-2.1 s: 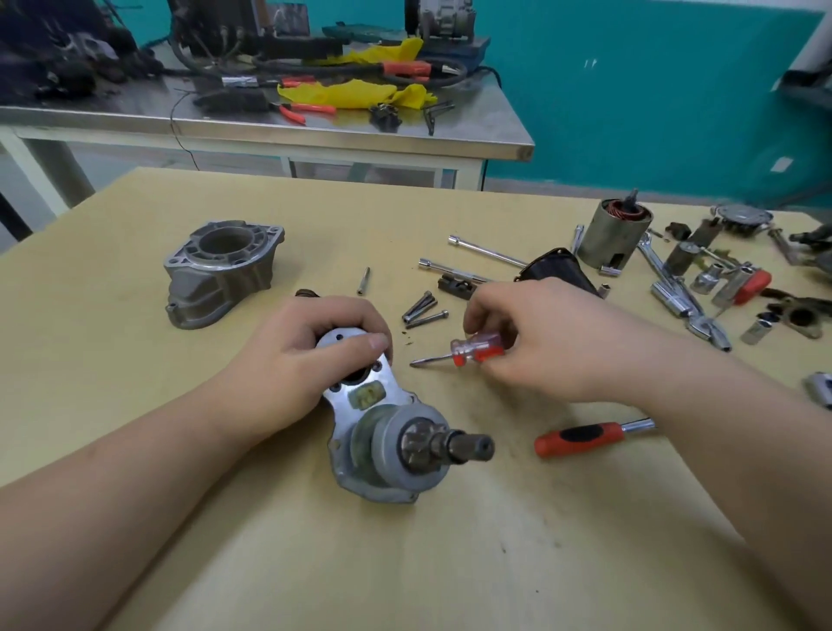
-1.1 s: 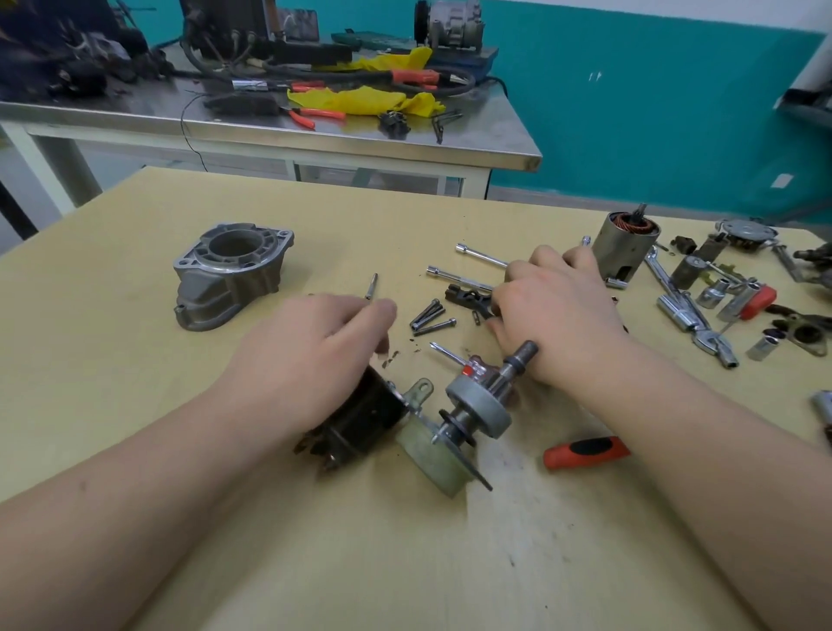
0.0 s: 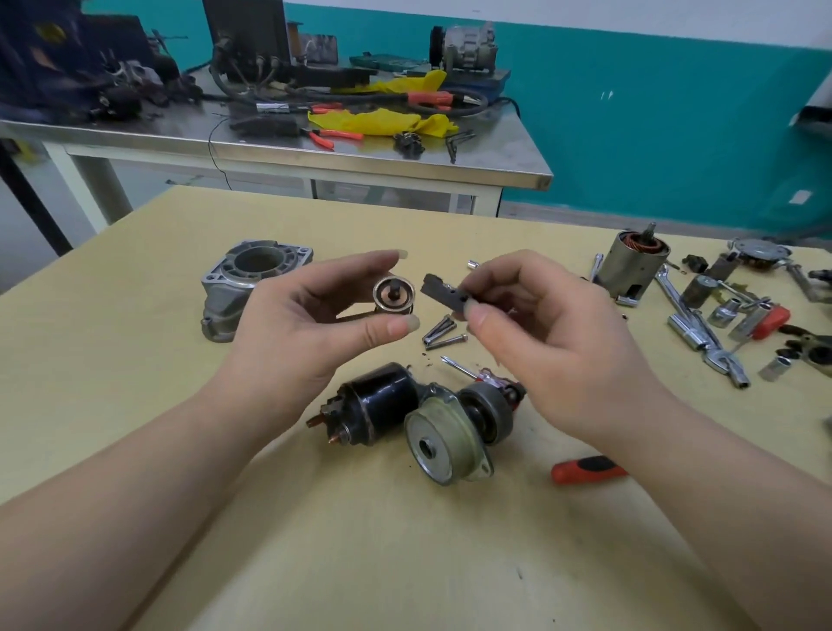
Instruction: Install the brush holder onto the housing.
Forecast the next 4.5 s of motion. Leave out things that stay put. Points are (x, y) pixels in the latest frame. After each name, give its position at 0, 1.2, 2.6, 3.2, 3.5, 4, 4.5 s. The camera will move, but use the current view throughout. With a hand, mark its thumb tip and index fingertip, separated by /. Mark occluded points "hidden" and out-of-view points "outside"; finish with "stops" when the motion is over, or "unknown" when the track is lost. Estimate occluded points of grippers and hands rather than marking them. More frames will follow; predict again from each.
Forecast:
copper-colored solenoid plunger: (394, 294) (395, 326) (381, 297) (383, 324) (387, 326) (381, 318) (353, 315)
black plastic fork lever: (449, 295) (480, 326) (430, 272) (421, 296) (424, 301) (417, 293) (396, 312)
left hand: (404, 327)/(393, 258) (419, 345)/(412, 292) (372, 270)/(404, 290) (379, 299)/(413, 301) (378, 297)/(414, 298) (375, 287)/(414, 283) (353, 274)/(396, 282)
right hand: (471, 309)/(468, 297) (471, 292)/(471, 319) (479, 288)/(477, 300) (466, 397)/(455, 386) (466, 376)/(462, 346) (491, 330)/(508, 296) (507, 339)/(519, 298)

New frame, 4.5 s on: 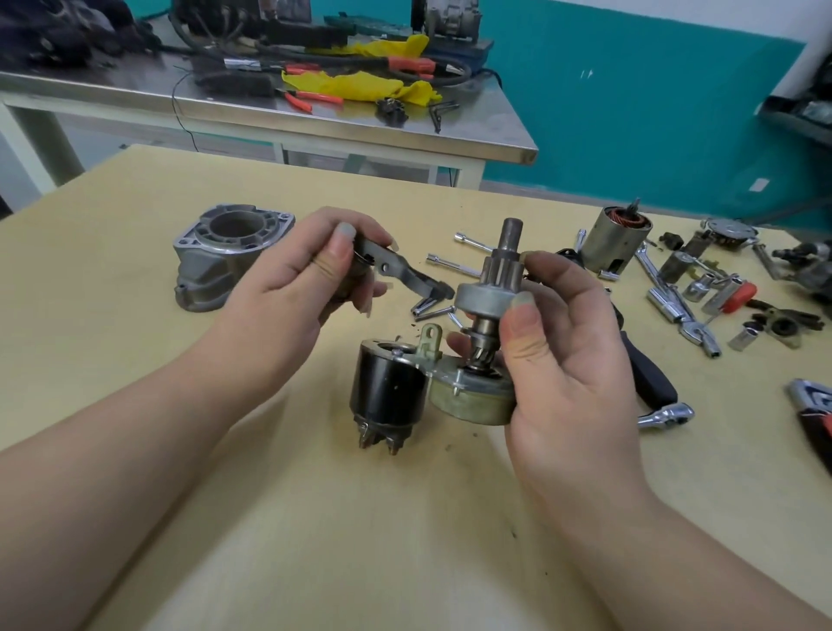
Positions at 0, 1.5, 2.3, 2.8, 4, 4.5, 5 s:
starter drive gear assembly with black solenoid: (438, 373) (443, 375) (449, 369) (449, 373) (445, 387) (451, 407) (444, 371)
copper-colored solenoid plunger: (348, 277) (393, 306) (396, 309) (398, 309) (407, 334) (413, 366) (407, 328)
black plastic fork lever: (400, 269) (433, 307) (434, 295) (437, 295) (437, 310) (440, 335) (446, 304)
left hand: (346, 236)/(393, 244) (392, 264)/(431, 276) (384, 262)/(423, 266) (391, 264)/(423, 265) (395, 340)/(429, 322) (399, 379)/(438, 353) (444, 275)/(462, 316)
right hand: (511, 302)/(521, 261) (518, 300)/(531, 248) (520, 297)/(533, 251) (529, 300)/(518, 249) (458, 346)/(477, 284) (461, 361)/(482, 313) (448, 335)/(485, 289)

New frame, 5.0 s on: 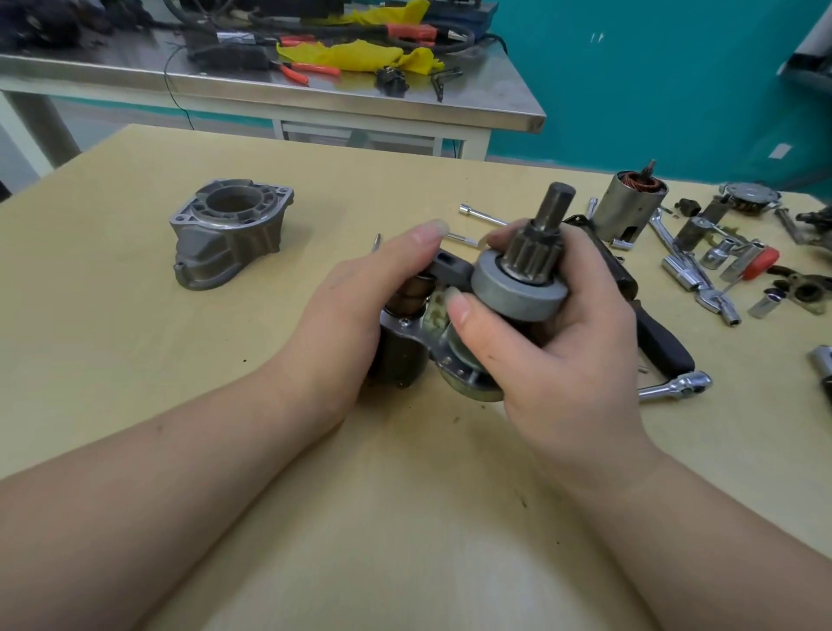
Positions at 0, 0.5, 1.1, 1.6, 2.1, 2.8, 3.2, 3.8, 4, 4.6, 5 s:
starter drive gear assembly with black solenoid: (449, 338) (440, 333) (418, 326) (418, 329) (416, 328) (411, 328) (411, 329) (378, 289) (322, 249) (333, 262) (362, 295)
copper-colored solenoid plunger: (410, 297) (400, 286) (378, 293) (380, 297) (377, 295) (376, 295) (376, 296) (324, 264) (269, 236) (282, 245) (317, 266)
black plastic fork lever: (450, 269) (434, 263) (411, 277) (401, 279) (396, 275) (407, 282) (408, 283) (359, 247) (294, 215) (312, 225) (351, 252)
small metal pivot pin: hidden hidden hidden hidden hidden hidden hidden (480, 277) (480, 277) (482, 211) (483, 136)
left hand: (446, 237)/(466, 283) (429, 224)/(453, 290) (411, 249)/(413, 285) (406, 266)/(412, 289) (397, 231)/(412, 270) (400, 259)/(404, 281) (401, 258)/(404, 280) (350, 230)/(353, 250) (292, 205)/(302, 216) (301, 213)/(304, 227) (344, 231)/(349, 252)
right hand: (452, 301)/(490, 250) (443, 298)/(464, 250) (452, 190)/(434, 218) (420, 281)/(428, 220) (415, 276)/(416, 215) (415, 260)/(422, 229) (421, 248)/(423, 225) (481, 228)/(469, 230) (481, 257)/(477, 259) (482, 266)/(487, 260) (473, 144)/(501, 110)

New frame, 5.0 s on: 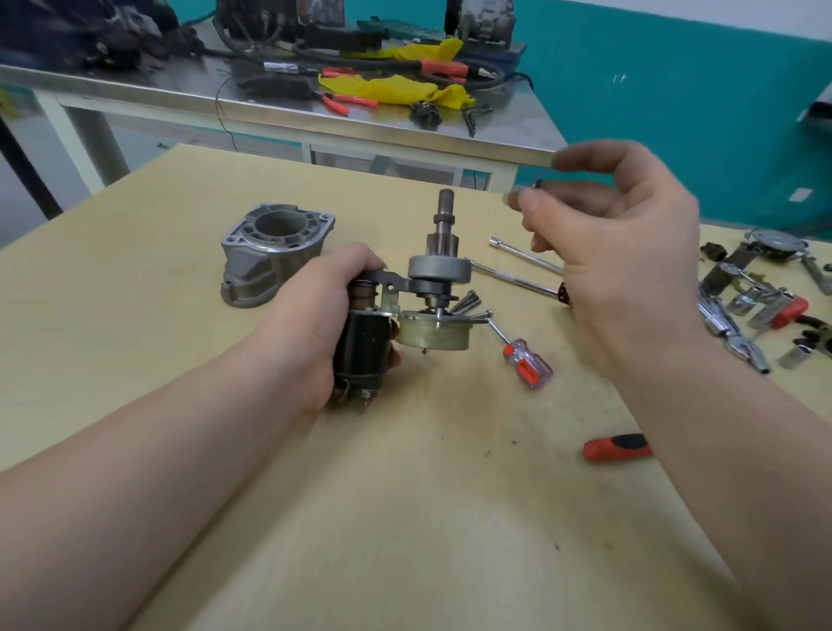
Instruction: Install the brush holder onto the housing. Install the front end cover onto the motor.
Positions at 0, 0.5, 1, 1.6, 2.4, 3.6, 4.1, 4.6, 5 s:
starter drive gear assembly with black solenoid: (403, 324) (417, 349) (413, 350) (422, 355) (440, 366) (447, 362) (441, 358) (435, 354) (407, 324)
copper-colored solenoid plunger: (363, 294) (389, 317) (391, 317) hidden hidden hidden hidden (402, 317) (374, 295)
black plastic fork lever: (395, 282) (420, 309) (407, 302) hidden hidden (450, 330) (439, 319) (427, 308) (404, 286)
gray cast aluminum front end cover: (273, 251) (273, 251) (273, 251) (273, 251) (273, 251) (273, 251) (275, 202) (277, 150) (472, 208)
small metal pivot pin: (536, 186) (434, 286) (418, 309) hidden hidden hidden hidden hidden hidden
left hand: (390, 262)/(393, 283) (417, 285)/(418, 311) (416, 291)/(415, 306) (422, 296)/(410, 304) (425, 291)/(403, 303) (443, 276)/(412, 305) unknown
right hand: (523, 191)/(552, 162) (452, 288)/(447, 283) (434, 308)/(429, 305) (427, 319)/(422, 320) (434, 327)/(441, 285) (451, 170)/(470, 97) unknown

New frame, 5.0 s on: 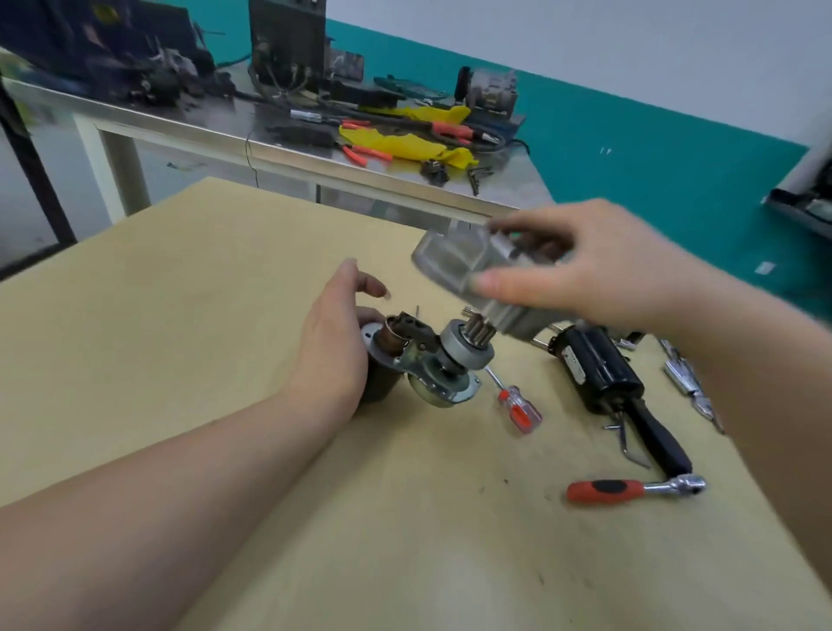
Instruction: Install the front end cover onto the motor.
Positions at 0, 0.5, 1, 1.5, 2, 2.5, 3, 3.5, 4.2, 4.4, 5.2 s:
starter drive gear assembly with black solenoid: (419, 366) (417, 382) (396, 377) (443, 364) (446, 374) (435, 374) (433, 375) (374, 335) (371, 337) (373, 336) (368, 346)
gray cast aluminum front end cover: (487, 277) (461, 324) (431, 330) (472, 316) (474, 321) (465, 323) (464, 325) (382, 282) (379, 281) (381, 279) (383, 294)
long dark screw: hidden hidden hidden hidden hidden hidden hidden (462, 347) (462, 347) (462, 347) (454, 322)
left hand: (354, 273)/(387, 296) (358, 267)/(388, 302) (362, 266)/(392, 304) (407, 282)/(444, 313) (407, 268)/(445, 315) (392, 277)/(422, 312) (399, 272)/(432, 307) (346, 262)/(382, 263) (344, 264)/(369, 279) (347, 264)/(372, 276) (316, 222)/(385, 266)
right hand: (471, 269)/(469, 211) (453, 334)/(497, 238) (467, 344)/(497, 253) (485, 322)/(495, 290) (499, 330)/(485, 298) (488, 346)/(480, 298) (486, 366)/(486, 299) (533, 315)/(544, 275) (482, 354)/(477, 351) (483, 331)/(474, 330) (527, 246)/(527, 230)

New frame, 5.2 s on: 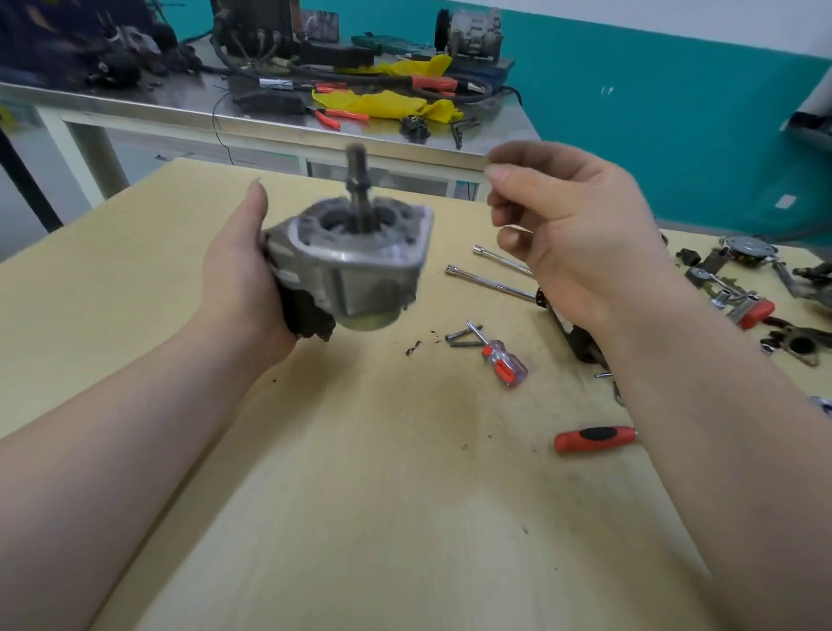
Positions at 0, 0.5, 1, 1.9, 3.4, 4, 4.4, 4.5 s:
starter drive gear assembly with black solenoid: (338, 312) (401, 392) (409, 417) (422, 417) (425, 383) (458, 380) stops
gray cast aluminum front end cover: (354, 258) (401, 386) (405, 411) (413, 415) (426, 389) (463, 379) stops
long dark screw: (422, 277) (396, 243) (377, 302) hidden (407, 291) hidden hidden hidden
L-shaped hex key: (618, 394) (618, 394) (618, 394) (618, 394) (618, 394) (620, 382) (622, 375) (617, 366)
left hand: (262, 183)/(347, 226) (335, 195)/(393, 305) (381, 223)/(400, 332) (389, 210)/(379, 336) (406, 284)/(375, 336) (426, 282)/(395, 337) stops
right hand: (490, 185)/(489, 167) (423, 263)/(423, 245) (392, 296)/(387, 284) (375, 307)/(385, 311) (501, 317)/(537, 318) (635, 374)/(636, 376) (624, 363)/(625, 372) (619, 373)/(620, 382)

